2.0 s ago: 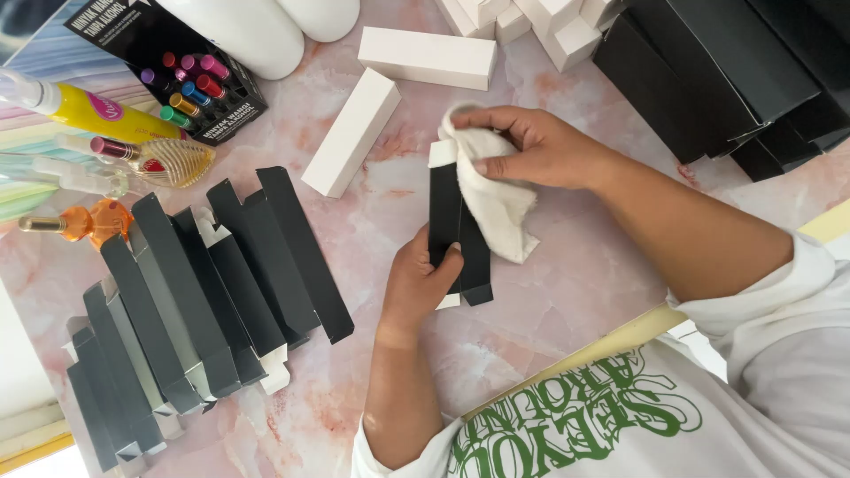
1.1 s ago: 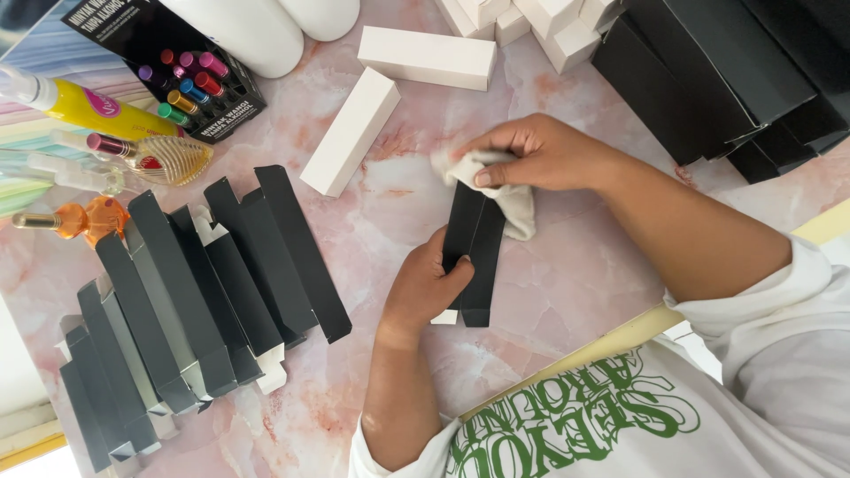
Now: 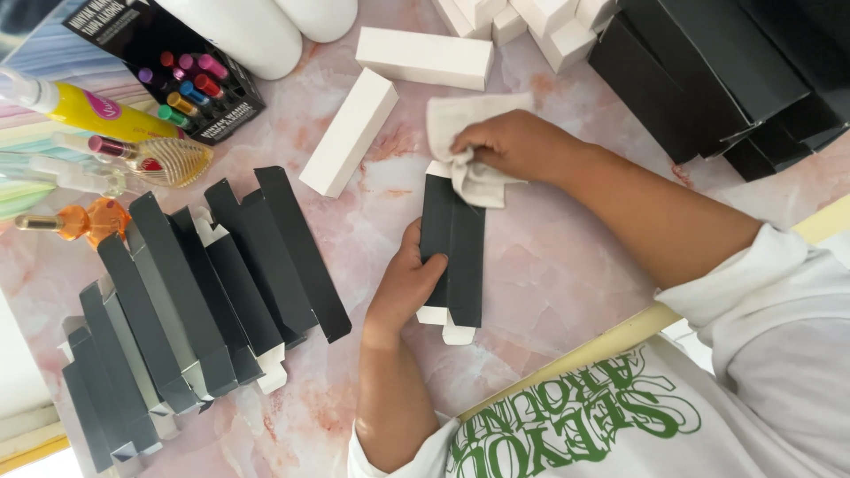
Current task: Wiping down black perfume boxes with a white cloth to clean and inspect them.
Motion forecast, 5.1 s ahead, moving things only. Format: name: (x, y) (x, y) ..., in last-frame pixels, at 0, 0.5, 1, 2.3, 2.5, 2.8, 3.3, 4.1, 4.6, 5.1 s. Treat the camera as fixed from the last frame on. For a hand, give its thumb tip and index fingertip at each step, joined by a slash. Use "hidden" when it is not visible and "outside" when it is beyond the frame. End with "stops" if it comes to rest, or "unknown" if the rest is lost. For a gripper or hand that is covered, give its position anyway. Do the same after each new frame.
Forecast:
white cloth: (471, 146) (453, 181) (455, 168) (448, 273) stops
black perfume box: (453, 248) (417, 185) (435, 229) (240, 273) (238, 280) (234, 283) (224, 274) stops
black perfume box: (684, 77) (684, 77) (684, 77) (684, 77) (684, 77) (684, 77) (684, 77) (684, 77) (717, 28) (583, 111)
left hand: (442, 262)/(435, 220) (414, 209)/(396, 198) (402, 232)/(432, 185) (348, 329)/(282, 321) (349, 326)/(281, 320) (368, 322)/(302, 308) (345, 312)/(312, 290) (499, 177)/(488, 146) (677, 3)/outside (445, 121)/(447, 71)
right hand: (476, 157)/(457, 153) (452, 182)/(429, 179) (442, 222)/(423, 170) (219, 255)/(224, 177) (211, 235)/(217, 180) (231, 277)/(241, 214) (266, 264)/(240, 217) (529, 196)/(513, 169) (704, 131)/(754, 52) (629, 143)/(673, 65)

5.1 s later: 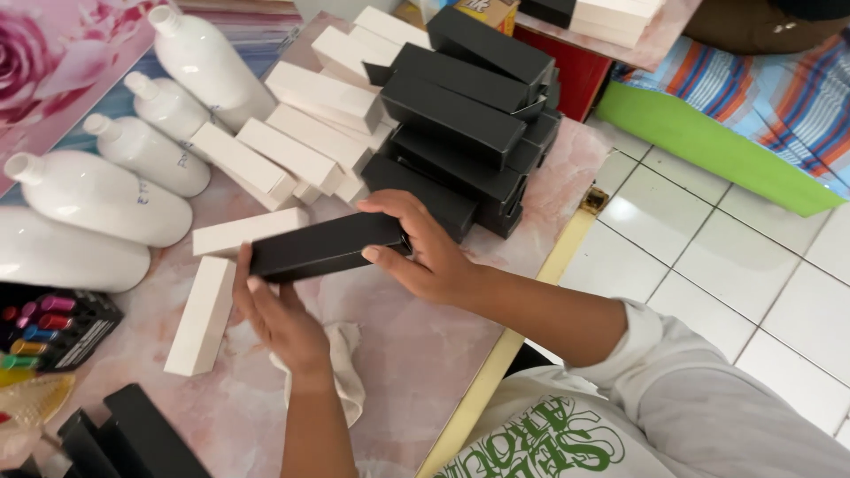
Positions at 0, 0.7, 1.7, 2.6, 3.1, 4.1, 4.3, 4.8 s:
white cloth: (340, 372) (340, 372) (340, 372) (340, 372) (340, 372) (311, 329) (308, 308) (334, 348)
black perfume box: (328, 247) (303, 293) (269, 327) (297, 293) (314, 273) (348, 300) stops
left hand: (244, 283)/(238, 248) (276, 365)/(240, 342) (229, 385)/(192, 373) (286, 367)/(254, 352) (308, 372)/(272, 342) (308, 360)/(253, 345) (312, 374)/(273, 346) (315, 397)/(271, 354)
right hand: (368, 255)/(365, 205) (302, 233)/(294, 228) (304, 286)/(283, 258) (298, 292)/(270, 264) (304, 280)/(301, 257) (321, 337)/(295, 338) (309, 328)/(315, 320) (340, 366)/(337, 356)

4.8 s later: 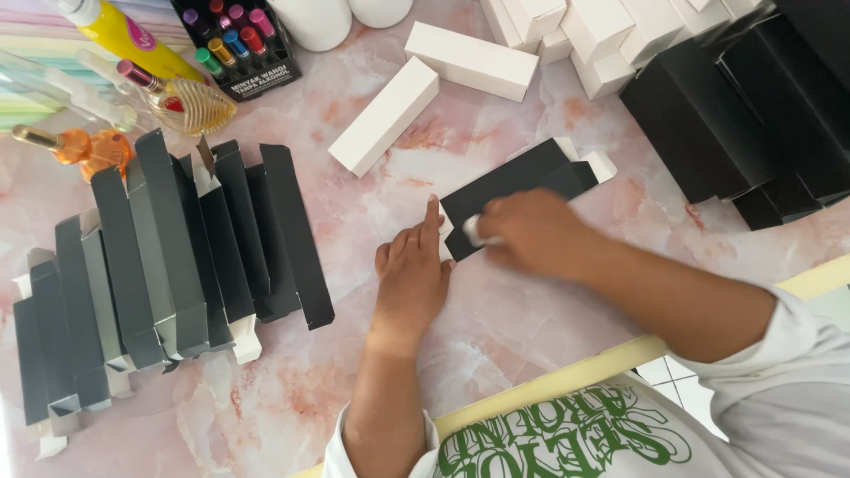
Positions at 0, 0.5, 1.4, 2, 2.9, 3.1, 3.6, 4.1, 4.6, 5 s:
white cloth: (475, 231) (456, 243) (522, 137) (517, 139) (568, 134) (597, 133) (527, 152) (468, 243) (497, 191) (448, 226)
black perfume box: (518, 193) (519, 189) (497, 197) (493, 202) (493, 183) (498, 185) (496, 212) (522, 185) (510, 205) (515, 197)
left hand: (448, 265)/(432, 200) (453, 264)/(428, 200) (459, 271)/(432, 201) (459, 270)/(428, 200) (487, 242)/(438, 190) (483, 237)/(433, 183) (473, 268)/(443, 210) (474, 272)/(440, 199) (510, 274)/(498, 239) (547, 290)/(498, 250)
right hand: (489, 252)/(488, 241) (470, 267)/(469, 256) (525, 155)/(525, 144) (514, 161)/(517, 150) (571, 101)/(569, 80) (585, 97)/(584, 78) (534, 161)/(529, 154) (468, 253)/(461, 243) (499, 207)/(498, 192) (454, 232)/(446, 228)

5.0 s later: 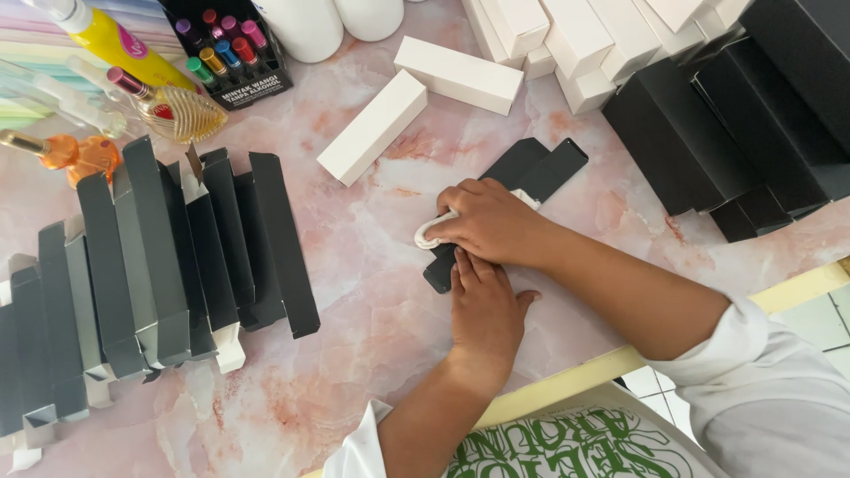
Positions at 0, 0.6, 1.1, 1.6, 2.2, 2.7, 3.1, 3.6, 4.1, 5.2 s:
white cloth: (433, 232) (536, 154) (432, 257) (541, 161) (482, 173) (460, 209) (511, 162) (411, 283) (478, 166) (495, 144)
black perfume box: (502, 206) (500, 203) (499, 196) (486, 207) (481, 211) (489, 209) (483, 204) (480, 197) (469, 212) (471, 203)
left hand: (533, 298)/(485, 258) (450, 243)/(478, 227) (424, 218)/(442, 188) (437, 230)/(443, 194) (439, 256)/(434, 198) (522, 296)/(474, 249) (459, 255)/(474, 220) (420, 212)/(431, 198) (438, 247)/(413, 182) (462, 252)/(435, 200)
right hand: (441, 239)/(434, 236) (553, 161)/(542, 157) (443, 261)/(441, 261) (547, 172)/(543, 163) (498, 184)/(487, 178) (480, 206)/(462, 215) (531, 177)/(521, 168) (426, 289)/(417, 287) (491, 189)/(484, 181) (500, 173)/(496, 143)

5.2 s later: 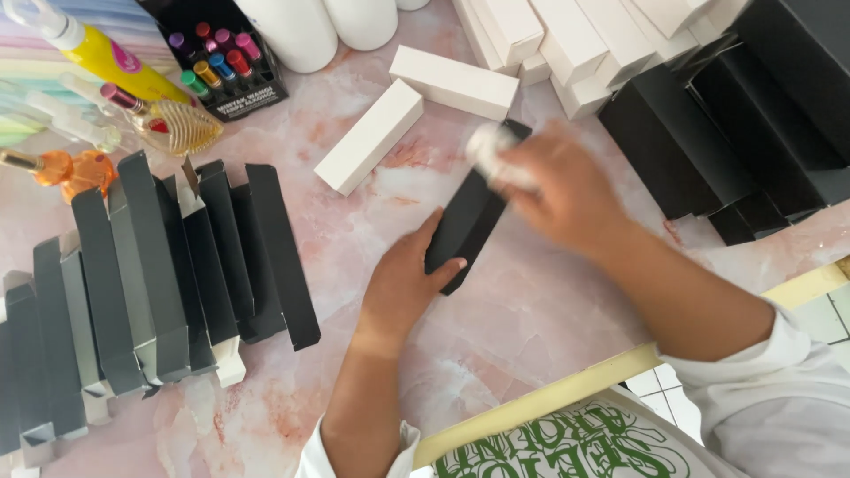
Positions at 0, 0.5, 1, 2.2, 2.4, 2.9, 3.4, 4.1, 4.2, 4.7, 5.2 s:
white cloth: (494, 154) (479, 152) (475, 154) (438, 282) (451, 243) (539, 128) (466, 190) (476, 194) (467, 196) (511, 141) (460, 213)
black perfume box: (471, 212) (461, 217) (453, 230) (467, 217) (463, 223) (451, 212) (376, 174) (391, 168) (386, 167) (465, 180) (390, 157)
left hand: (464, 262)/(435, 210) (448, 277)/(414, 206) (483, 277)/(478, 246) (424, 221)/(429, 217) (422, 225)/(426, 215) (448, 246)/(416, 255) (407, 211)/(394, 208) (422, 220)/(407, 208) (416, 216)/(399, 204) (471, 233)/(453, 226) (414, 208)/(399, 202)
right hand: (500, 183)/(496, 153) (482, 171)/(485, 170) (476, 173)/(475, 162) (448, 302)/(444, 291) (461, 254)/(458, 244) (559, 93)/(575, 99) (472, 179)/(486, 171) (469, 178)/(484, 173) (465, 199)/(481, 195) (501, 155)/(537, 118) (450, 235)/(452, 219)

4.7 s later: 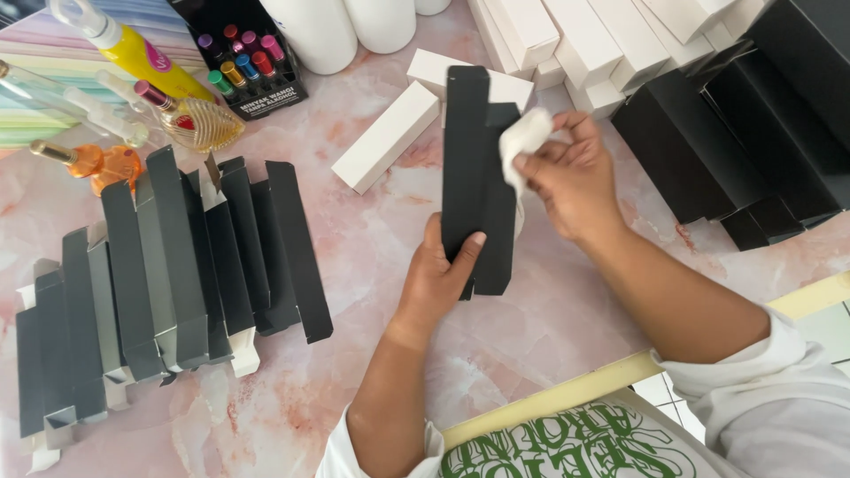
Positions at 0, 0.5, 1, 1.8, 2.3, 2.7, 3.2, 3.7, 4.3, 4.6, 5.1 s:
white cloth: (523, 146) (472, 216) (512, 158) (524, 145) (469, 183) (479, 206) (528, 146) (494, 191) (469, 243) (529, 146) (472, 246)
black perfume box: (478, 183) (405, 160) (469, 175) (484, 184) (526, 210) (416, 157) (493, 200) (484, 190) (446, 168) (502, 204) (437, 166)
left hand: (483, 236)/(466, 228) (428, 210)/(413, 203) (472, 229)/(458, 219) (480, 241)/(471, 219) (503, 279)/(501, 238) (431, 216)/(413, 196) (488, 244)/(486, 222) (458, 233)/(464, 231) (435, 224)/(434, 212) (476, 241)/(474, 239) (427, 219)/(427, 206)
right hand: (513, 160)/(550, 125) (462, 237)/(464, 222) (503, 180)/(505, 153) (516, 160)/(524, 140) (525, 152)/(529, 133) (484, 224)/(480, 197) (530, 151)/(547, 127) (496, 197)/(509, 168) (476, 244)/(483, 219) (536, 151)/(561, 130) (481, 248)/(481, 223)

